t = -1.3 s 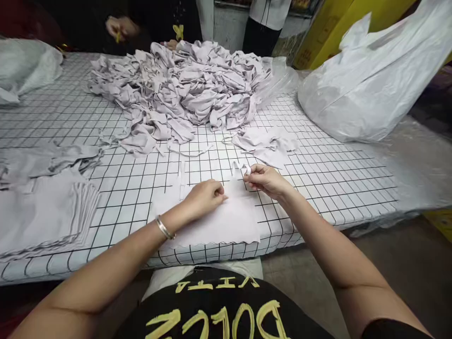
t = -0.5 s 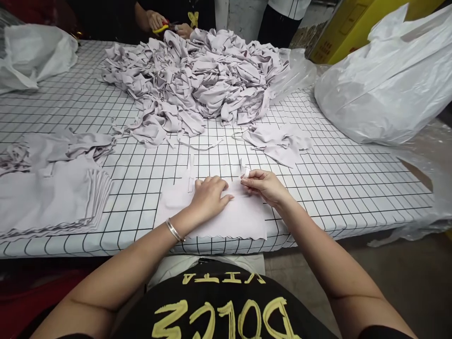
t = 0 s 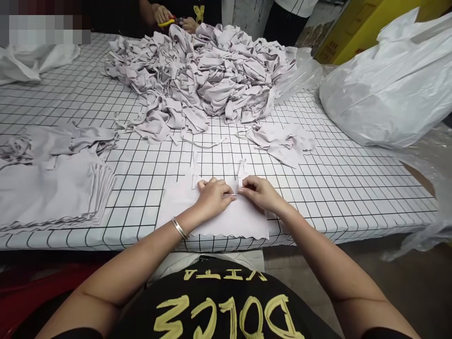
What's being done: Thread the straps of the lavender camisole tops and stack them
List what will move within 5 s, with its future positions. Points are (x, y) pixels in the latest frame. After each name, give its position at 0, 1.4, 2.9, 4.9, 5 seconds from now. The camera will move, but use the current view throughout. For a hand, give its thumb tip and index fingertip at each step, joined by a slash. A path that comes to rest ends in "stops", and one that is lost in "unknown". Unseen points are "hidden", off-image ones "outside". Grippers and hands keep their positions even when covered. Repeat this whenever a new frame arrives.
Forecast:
lavender camisole top: (218, 218) (214, 218) (213, 219) (3, 198) outside
left hand: (237, 196)/(233, 198) (236, 196)/(232, 199) (236, 195)/(231, 199) outside outside
right hand: (240, 190)/(244, 191) (239, 192)/(244, 193) (230, 190)/(235, 190) (65, 205)/(76, 190) (70, 197)/(81, 182)

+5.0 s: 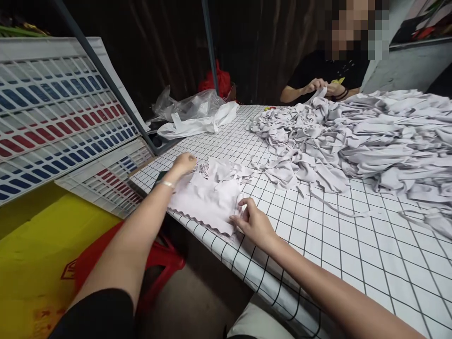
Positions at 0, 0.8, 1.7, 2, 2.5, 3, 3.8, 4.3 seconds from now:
lavender camisole top: hidden (273, 137) outside (418, 325) (404, 321) (426, 336) outside hidden
left hand: (198, 167)/(195, 163) (285, 107)/(282, 111) (343, 174)/(355, 170) (337, 272)/(334, 260) (338, 261)/(331, 241) (344, 271)/(335, 259) (367, 193)/(366, 193) unknown
right hand: (234, 218)/(239, 208) (425, 272)/(428, 262) outside outside outside outside outside (353, 249)/(347, 251)

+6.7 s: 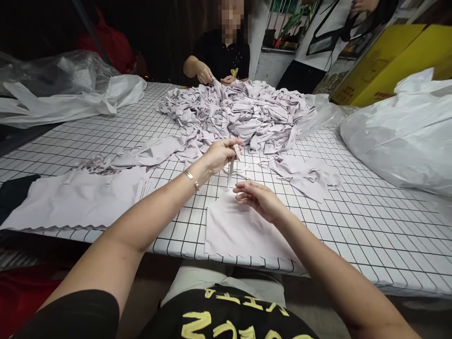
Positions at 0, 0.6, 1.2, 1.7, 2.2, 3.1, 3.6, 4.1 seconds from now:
left hand: (237, 156)/(243, 146) (237, 166)/(249, 163) (231, 216)/(227, 216) (235, 217)/(233, 216) stops
right hand: (243, 186)/(237, 187) (243, 178)/(245, 182) (240, 184)/(244, 184) (240, 206)/(243, 198) (239, 214)/(242, 208) (239, 214)/(244, 210) (237, 214)/(243, 211) (233, 214)/(243, 208)

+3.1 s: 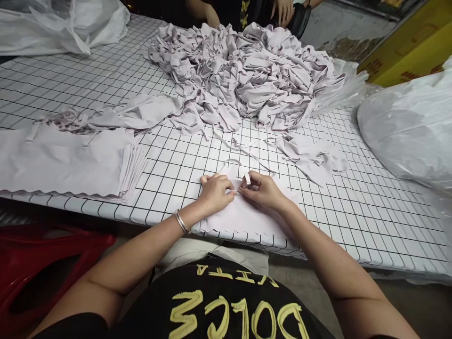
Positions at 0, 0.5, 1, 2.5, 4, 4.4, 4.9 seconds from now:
lavender camisole top: (249, 213) (249, 213) (248, 213) (225, 209) (241, 220) (237, 218) (236, 220)
left hand: (236, 191)/(233, 195) (234, 192)/(233, 194) (235, 191)/(232, 195) (262, 258)/(274, 232) (288, 177)/(290, 180) (272, 197)/(267, 201) (272, 193)/(271, 195)
right hand: (241, 191)/(246, 188) (239, 191)/(245, 188) (235, 191)/(246, 186) (261, 176)/(270, 178) (286, 217)/(279, 217) (286, 194)/(283, 195) (278, 194)/(278, 195)

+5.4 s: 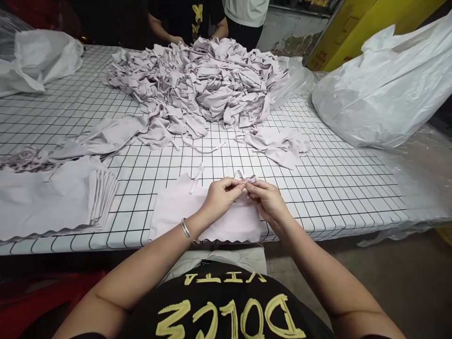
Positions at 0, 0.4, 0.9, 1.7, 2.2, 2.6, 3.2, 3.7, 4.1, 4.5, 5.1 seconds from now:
lavender camisole top: (210, 218) (211, 218) (207, 213) (208, 215) (207, 216) (206, 217) (207, 216) (209, 209) (208, 213) (211, 217) outside
left hand: (244, 186)/(245, 188) (239, 187)/(240, 189) (231, 202)/(227, 196) (232, 203)/(230, 206) (229, 204)/(228, 208) (228, 203)/(227, 208) (227, 204)/(226, 209) (211, 201)/(208, 183) (159, 215)/(156, 220) (168, 224)/(155, 233) outside
right hand: (245, 185)/(246, 186) (246, 181)/(248, 183) (247, 183)/(249, 177) (234, 199)/(241, 192) (235, 201)/(239, 196) (237, 201)/(240, 197) (232, 201)/(237, 197) (234, 167)/(241, 162) (254, 225)/(262, 229) (255, 224)/(268, 231) unknown

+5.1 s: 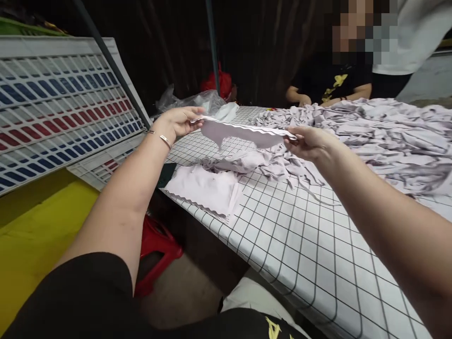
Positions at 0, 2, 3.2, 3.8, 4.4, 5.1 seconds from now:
lavender camisole top: (242, 135) (232, 189) stops
lavender camisole top: (244, 160) (296, 155) (353, 272) (366, 273) (385, 238) (360, 257)
left hand: (199, 121)/(204, 113) (324, 118)/(325, 116) unknown

